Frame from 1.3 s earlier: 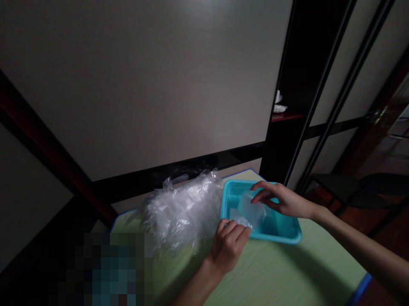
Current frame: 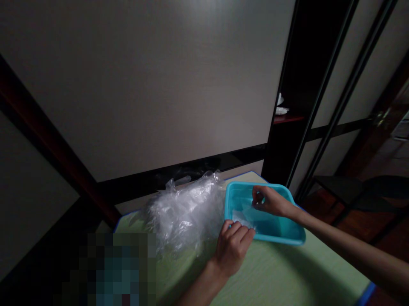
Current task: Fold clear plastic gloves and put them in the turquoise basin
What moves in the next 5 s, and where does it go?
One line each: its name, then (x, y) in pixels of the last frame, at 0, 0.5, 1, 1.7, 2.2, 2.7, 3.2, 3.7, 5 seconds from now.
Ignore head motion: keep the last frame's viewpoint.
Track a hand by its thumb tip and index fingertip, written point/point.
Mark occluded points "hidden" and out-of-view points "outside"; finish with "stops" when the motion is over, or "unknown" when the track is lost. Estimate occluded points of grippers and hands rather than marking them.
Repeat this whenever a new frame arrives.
turquoise plastic basin: (265, 212) (264, 213) (265, 213) (265, 213) (264, 212) (264, 212) (261, 199) (259, 193) (260, 194)
folded clear plastic glove: (253, 212) (254, 212) (246, 209) (243, 213) (243, 211) (243, 210) (251, 201) (258, 196) (247, 202)
left hand: (253, 233)/(255, 235) (253, 233)/(255, 235) (253, 234)/(255, 235) (253, 234)/(255, 235) (253, 233)/(253, 237) (252, 231)/(253, 235) (255, 210)/(256, 212) (256, 206)/(256, 200) (216, 250)/(217, 235)
right hand: (256, 205)/(255, 201) (265, 207)/(257, 209) (253, 208)/(248, 206) (256, 211)/(245, 206) (244, 215)/(242, 208) (255, 212)/(254, 210) (297, 221)/(293, 224) (299, 228)/(297, 231) (213, 209)/(201, 197)

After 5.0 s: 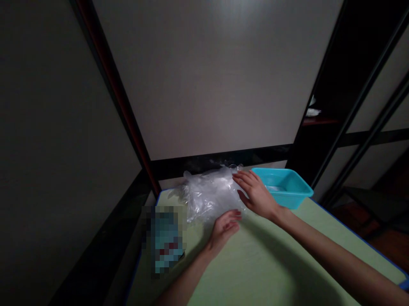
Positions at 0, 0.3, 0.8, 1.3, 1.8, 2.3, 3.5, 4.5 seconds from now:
unfolded clear plastic glove: (225, 207) (228, 215) (225, 220) (240, 233) (246, 237) (257, 242) (262, 253) (259, 257)
left hand: (240, 225)/(241, 214) (226, 209)/(231, 203) (226, 209)/(229, 210) (238, 223)/(248, 229) (236, 218)/(246, 219) (228, 211)/(236, 212) (244, 247)/(245, 235) (238, 232)/(240, 237)
right hand: (240, 191)/(231, 180) (253, 222)/(244, 224) (244, 257)/(235, 248) (262, 205)/(257, 200) (262, 220)/(258, 204) (275, 232)/(265, 215) (271, 213)/(270, 206) (258, 225)/(256, 229)

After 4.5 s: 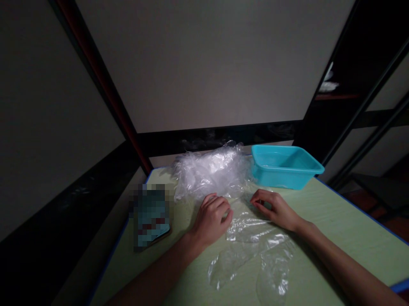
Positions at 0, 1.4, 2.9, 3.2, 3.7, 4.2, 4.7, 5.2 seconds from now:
unfolded clear plastic glove: (254, 237) (254, 243) (276, 256) stops
left hand: (231, 211)/(233, 215) (218, 197)/(219, 204) (233, 212)/(240, 206) (249, 235)/(244, 209) (247, 238)/(243, 209) (242, 227)/(239, 202) (265, 233)/(272, 235) (252, 222)/(259, 229)
right hand: (255, 204)/(252, 209) (244, 239)/(229, 211) (268, 262)/(248, 225) (269, 264)/(249, 222) (280, 253)/(262, 216) (285, 242)/(270, 210) (283, 239)/(269, 208) (283, 238)/(269, 208)

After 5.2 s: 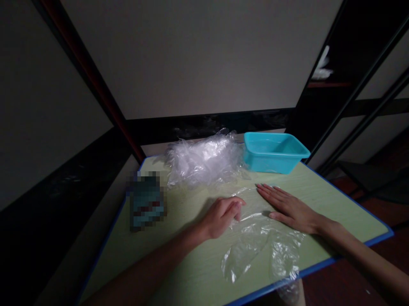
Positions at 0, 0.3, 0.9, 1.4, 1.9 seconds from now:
unfolded clear plastic glove: (261, 229) (259, 228) (252, 224) (248, 223) (249, 223)
left hand: (240, 202)/(247, 208) (230, 202)/(234, 214) (229, 243)/(222, 217) (220, 250)/(207, 220) (208, 236)/(202, 212)
right hand: (268, 216)/(258, 190) (268, 215)/(257, 190) (265, 215)/(258, 189) (266, 214)/(258, 189) (266, 206)/(259, 183)

